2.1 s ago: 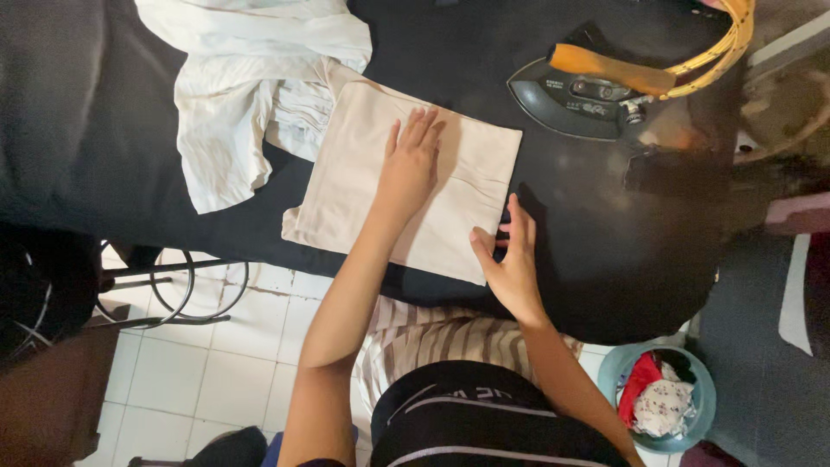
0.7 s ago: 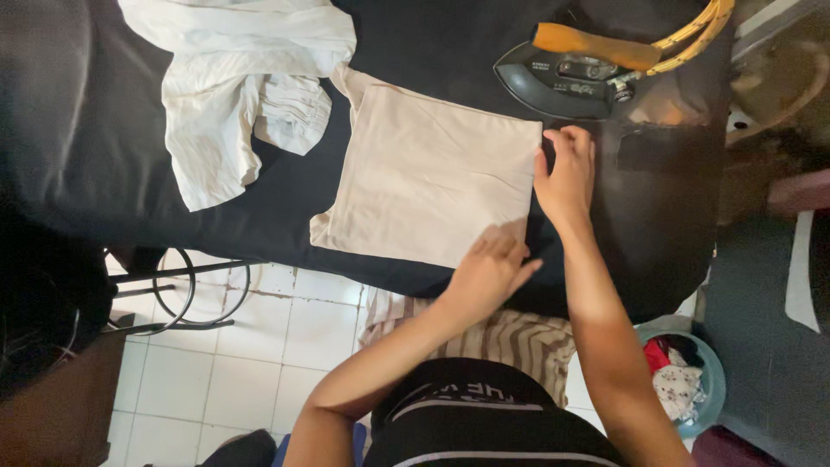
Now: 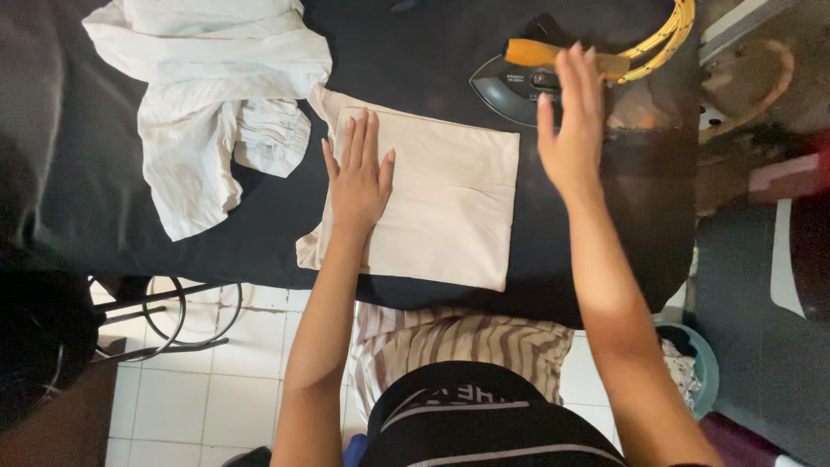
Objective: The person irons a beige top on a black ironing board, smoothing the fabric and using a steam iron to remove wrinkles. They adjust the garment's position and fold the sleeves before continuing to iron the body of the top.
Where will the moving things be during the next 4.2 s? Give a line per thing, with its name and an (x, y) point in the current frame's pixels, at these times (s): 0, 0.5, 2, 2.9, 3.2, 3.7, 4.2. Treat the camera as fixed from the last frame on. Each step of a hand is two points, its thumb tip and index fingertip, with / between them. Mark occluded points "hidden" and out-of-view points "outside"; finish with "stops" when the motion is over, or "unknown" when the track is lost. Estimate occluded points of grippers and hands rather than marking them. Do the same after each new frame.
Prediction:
dark steam iron with wooden handle: (539, 83) (538, 93) (518, 156) (531, 144) (486, 156) (448, 130) (468, 135)
left hand: (391, 154)/(370, 116) (398, 155)/(372, 115) (463, 267)/(397, 207) (459, 265)/(399, 207) (442, 257)/(381, 211) (370, 245)/(324, 222) (365, 251)/(342, 221)
right hand: (541, 109)/(559, 68) (553, 69)/(569, 57) (525, 142)/(508, 112) (543, 136)/(520, 104) (510, 147)/(472, 123) (454, 111)/(424, 86) (490, 123)/(450, 101)

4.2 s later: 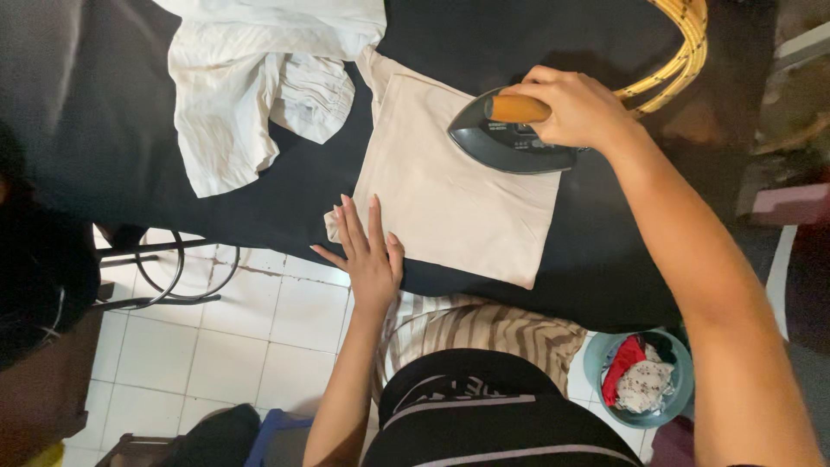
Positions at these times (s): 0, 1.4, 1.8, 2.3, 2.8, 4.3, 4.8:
dark steam iron with wooden handle: (515, 130) (599, 126) (503, 218) (496, 237) (431, 238) (506, 217) (554, 222)
left hand: (390, 234)/(371, 200) (372, 241)/(331, 206) (349, 231)/(326, 206) (335, 231)/(331, 231) (309, 228)/(309, 222) (346, 232)/(340, 217) (368, 227)/(361, 214)
right hand: (540, 121)/(503, 92) (608, 91)/(618, 91) (524, 212)/(512, 175) (517, 232)/(495, 191) (448, 243)/(406, 206) (525, 221)/(503, 177) (575, 224)/(558, 185)

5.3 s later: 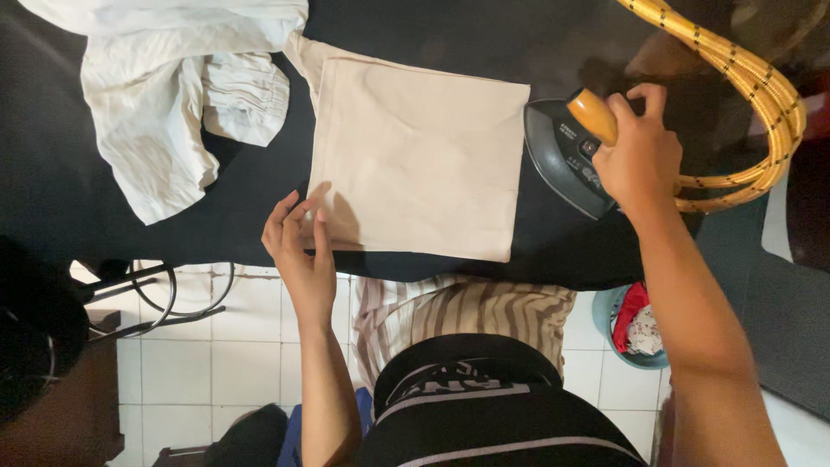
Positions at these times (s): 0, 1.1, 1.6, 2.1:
beige sleeveless top: (415, 160) (395, 166) (472, 167) outside
dark steam iron with wooden handle: (581, 153) (610, 73) stops
left hand: (323, 215)/(314, 203) (507, 92)/(505, 81) (377, 62)/(378, 54) outside
right hand: (603, 146)/(606, 107) (479, 260)/(499, 263) (626, 193)/(634, 167) outside

